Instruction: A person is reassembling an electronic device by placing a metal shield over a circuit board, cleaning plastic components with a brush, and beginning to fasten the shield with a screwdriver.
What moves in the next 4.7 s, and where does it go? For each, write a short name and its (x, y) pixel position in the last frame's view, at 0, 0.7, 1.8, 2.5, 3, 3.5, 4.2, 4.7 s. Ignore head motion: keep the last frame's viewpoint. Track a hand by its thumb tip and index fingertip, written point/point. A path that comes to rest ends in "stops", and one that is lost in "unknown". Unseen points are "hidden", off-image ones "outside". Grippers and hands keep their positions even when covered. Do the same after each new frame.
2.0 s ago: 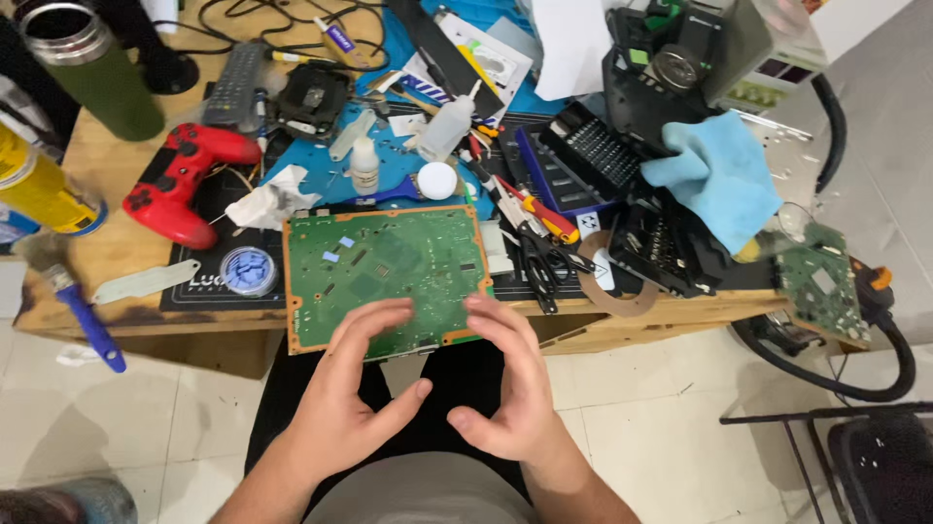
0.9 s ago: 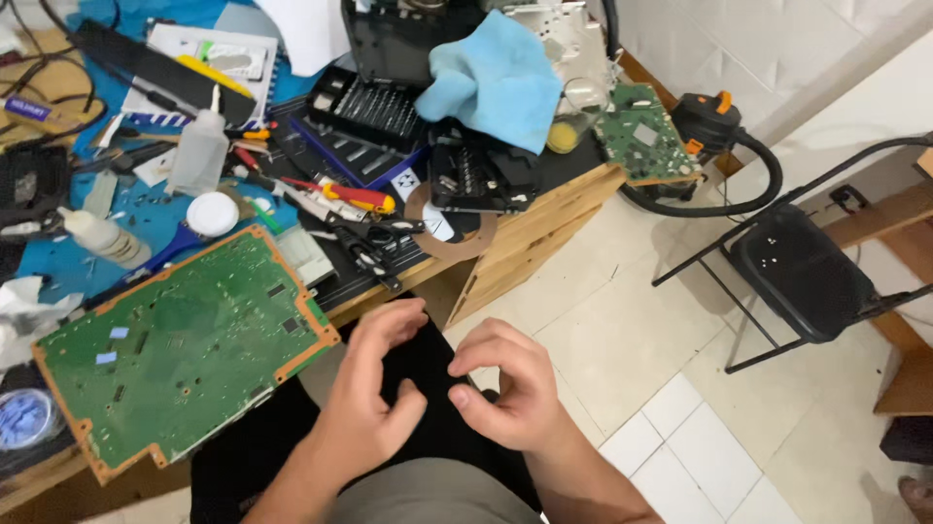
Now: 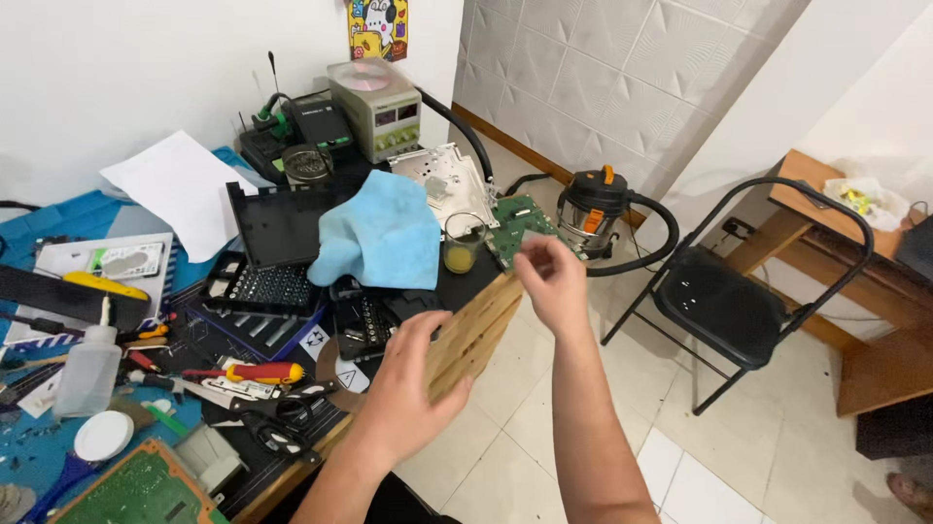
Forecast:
silver metal shield plate: (445, 186) (450, 166) outside outside outside outside outside outside
left hand: (467, 378)/(450, 318) (442, 347)/(425, 298) outside outside outside outside outside outside
right hand: (520, 257)/(520, 249) (487, 181)/(491, 184) outside (260, 479)/(247, 452) outside/(241, 486) outside/(244, 486) stops

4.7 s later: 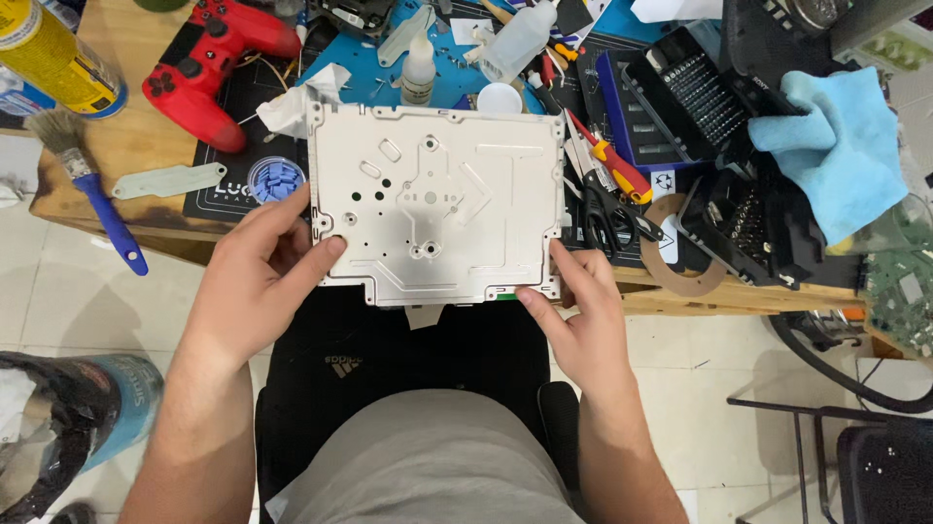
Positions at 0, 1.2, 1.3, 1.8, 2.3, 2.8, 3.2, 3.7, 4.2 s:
silver metal shield plate: (436, 204) (639, 145) (636, 146) (599, 146) (458, 222) (439, 220) stops
green circuit board with copper edges: (506, 297) (425, 222) (423, 222) (423, 222) (423, 222) (423, 222) (423, 222) (542, 266) (544, 268)
left hand: (336, 246)/(325, 180) (381, 309)/(383, 306) (380, 319)/(380, 319) (368, 389)/(374, 354) (346, 291)/(334, 254) (328, 277)/(320, 241) (331, 276)/(320, 237) (331, 276)/(317, 239) (330, 273)/(319, 256)
right hand: (526, 293)/(551, 241) (707, 287)/(707, 245) (705, 287)/(705, 245) (672, 281)/(674, 237) (564, 296)/(569, 264) (518, 305)/(553, 258) (513, 300)/(548, 252) (530, 295)/(558, 260) (536, 292)/(563, 245)

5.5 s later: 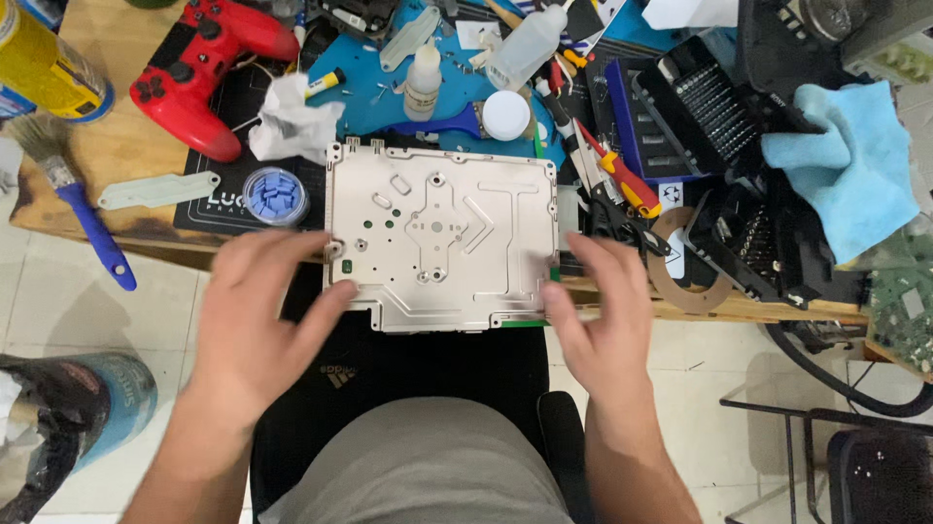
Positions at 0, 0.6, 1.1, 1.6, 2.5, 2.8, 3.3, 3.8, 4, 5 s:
flat gray bracket strip: (410, 39) (410, 39) (410, 39) (410, 39) (410, 39) (410, 39) (410, 39) (410, 39) (410, 39) outside
left hand: (348, 287)/(325, 239) (399, 280)/(390, 221) (401, 264)/(396, 205) (405, 269)/(399, 212) (427, 273)/(417, 216) (378, 300)/(381, 309) (363, 317)/(331, 318) (377, 296)/(350, 296) (377, 291)/(352, 292) (365, 306)/(344, 310)
right hand: (548, 285)/(569, 238) (461, 285)/(479, 217) (474, 279)/(485, 220) (480, 295)/(490, 237) (484, 267)/(500, 205) (482, 275)/(487, 236) (513, 277)/(525, 281) (472, 65)/(469, 47) (438, 46)/(459, 31) outside

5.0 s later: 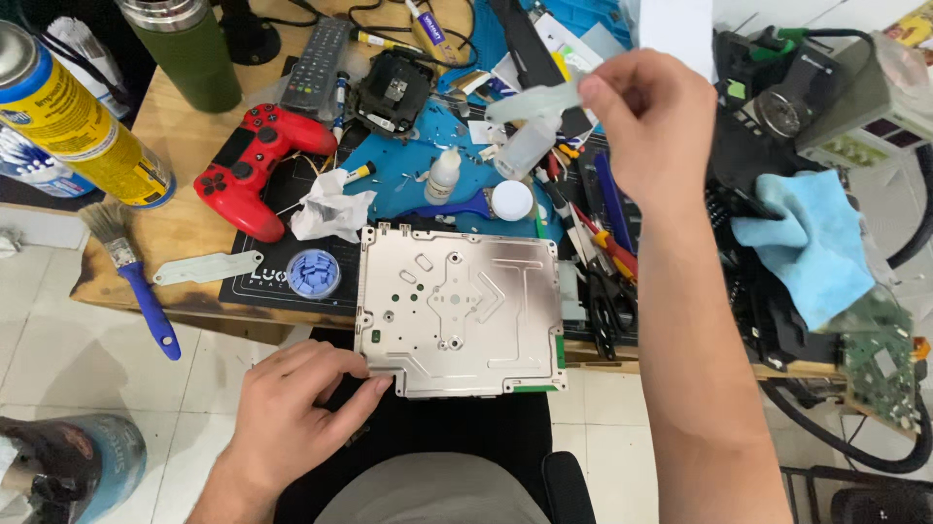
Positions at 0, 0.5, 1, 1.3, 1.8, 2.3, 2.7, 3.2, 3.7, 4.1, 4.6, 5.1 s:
flat gray bracket strip: (536, 102) (526, 303) (457, 414) (450, 415) (467, 298) (454, 302) (453, 301) (455, 303) (455, 302) (453, 306) (455, 378) (472, 489)
left hand: (385, 375)/(366, 379) (391, 406)/(377, 396) (404, 384)/(440, 354) (391, 392)/(427, 370) (408, 392)/(404, 355) (429, 381)/(429, 347) (429, 378)/(429, 343) (420, 376)/(419, 350) (419, 375)/(417, 351) (415, 373)/(414, 349) (436, 419)/(421, 344) outside/(478, 477)
right hand: (584, 75)/(588, 91) (603, 324)/(580, 318) (502, 455)/(511, 464) (494, 459)/(503, 456) (467, 241)/(460, 247) (443, 259)/(451, 250) (461, 276)/(461, 257) (460, 291)/(460, 261) (461, 296)/(453, 257) (463, 305)/(444, 285) (474, 387)/(493, 371) (516, 479)/(494, 426)

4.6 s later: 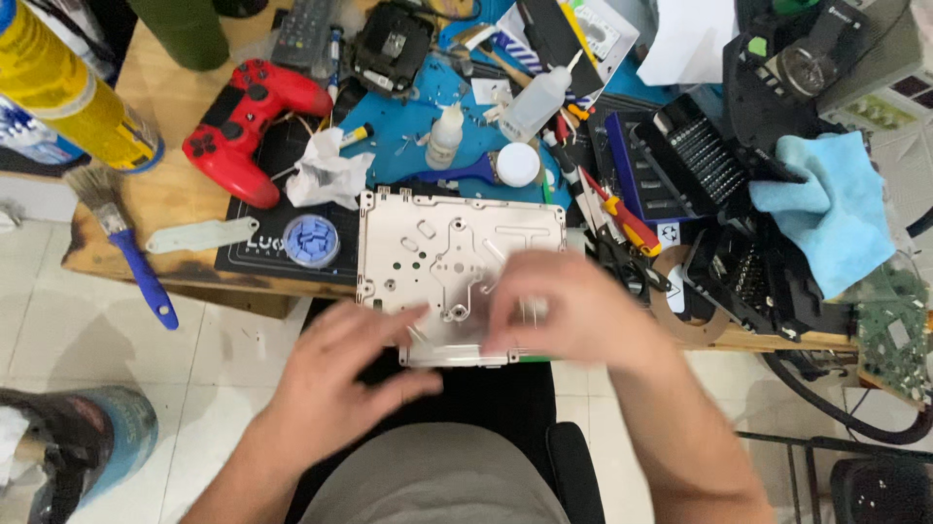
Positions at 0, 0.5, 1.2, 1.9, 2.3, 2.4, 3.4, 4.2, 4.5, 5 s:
flat gray bracket strip: (459, 344) (479, 454) (450, 430) (442, 375) (434, 379) (444, 391) (447, 400) (436, 385) (434, 364) (436, 392)
wide blue-handled paintbrush: (478, 170) (478, 170) (471, 177) (679, 231) (628, 458) (623, 440) (587, 490) (584, 498) (524, 461) (556, 432)
left hand: (441, 386)/(425, 310) (472, 494)/(484, 442) (455, 470)/(449, 417) (435, 390)/(438, 349) (419, 377)/(444, 346) (424, 388)/(445, 356) (428, 403)/(449, 369) (418, 381)/(441, 359) (418, 358)/(432, 335) (415, 413)/(451, 336)
right hand: (479, 353)/(498, 337) (522, 444)/(500, 392) (484, 185)/(475, 170) (692, 224)/(699, 203) (602, 460)/(580, 427) (618, 442)/(610, 407) (564, 477)/(547, 450) (567, 480)/(553, 458) (483, 428)/(512, 423) (484, 407)/(539, 419)

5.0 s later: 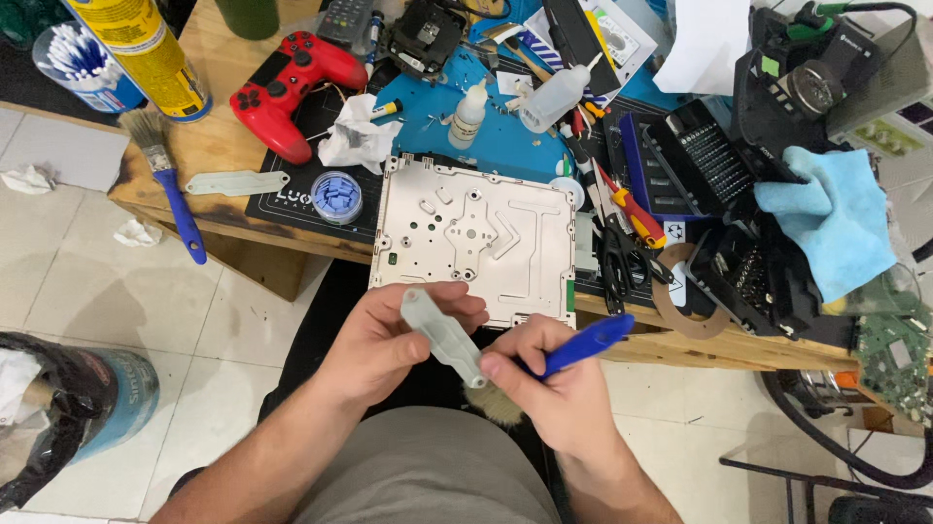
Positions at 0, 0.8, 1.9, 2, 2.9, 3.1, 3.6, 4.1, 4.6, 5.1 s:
flat gray bracket strip: (443, 338) (428, 326) (430, 333) (435, 321) (486, 235) (473, 238) stops
wide blue-handled paintbrush: (554, 361) (562, 395) (540, 143) (529, 163) (609, 138) stops
left hand: (423, 346)/(462, 288) (397, 313)/(450, 290) (438, 368)/(445, 314) (453, 366)/(448, 311) (430, 282)/(419, 247) (427, 288)/(423, 261) (450, 295)/(464, 271) (448, 292)/(459, 257) (441, 289)/(453, 257) (416, 301)/(386, 333)
right hand: (486, 360)/(538, 374) (512, 368)/(500, 397) (561, 157)/(566, 147) (557, 172)/(567, 146) (502, 189)/(516, 211) (482, 191)/(492, 208) (480, 200)/(483, 201) (466, 255)/(465, 203) (474, 257)/(481, 204) (510, 327)/(571, 356)

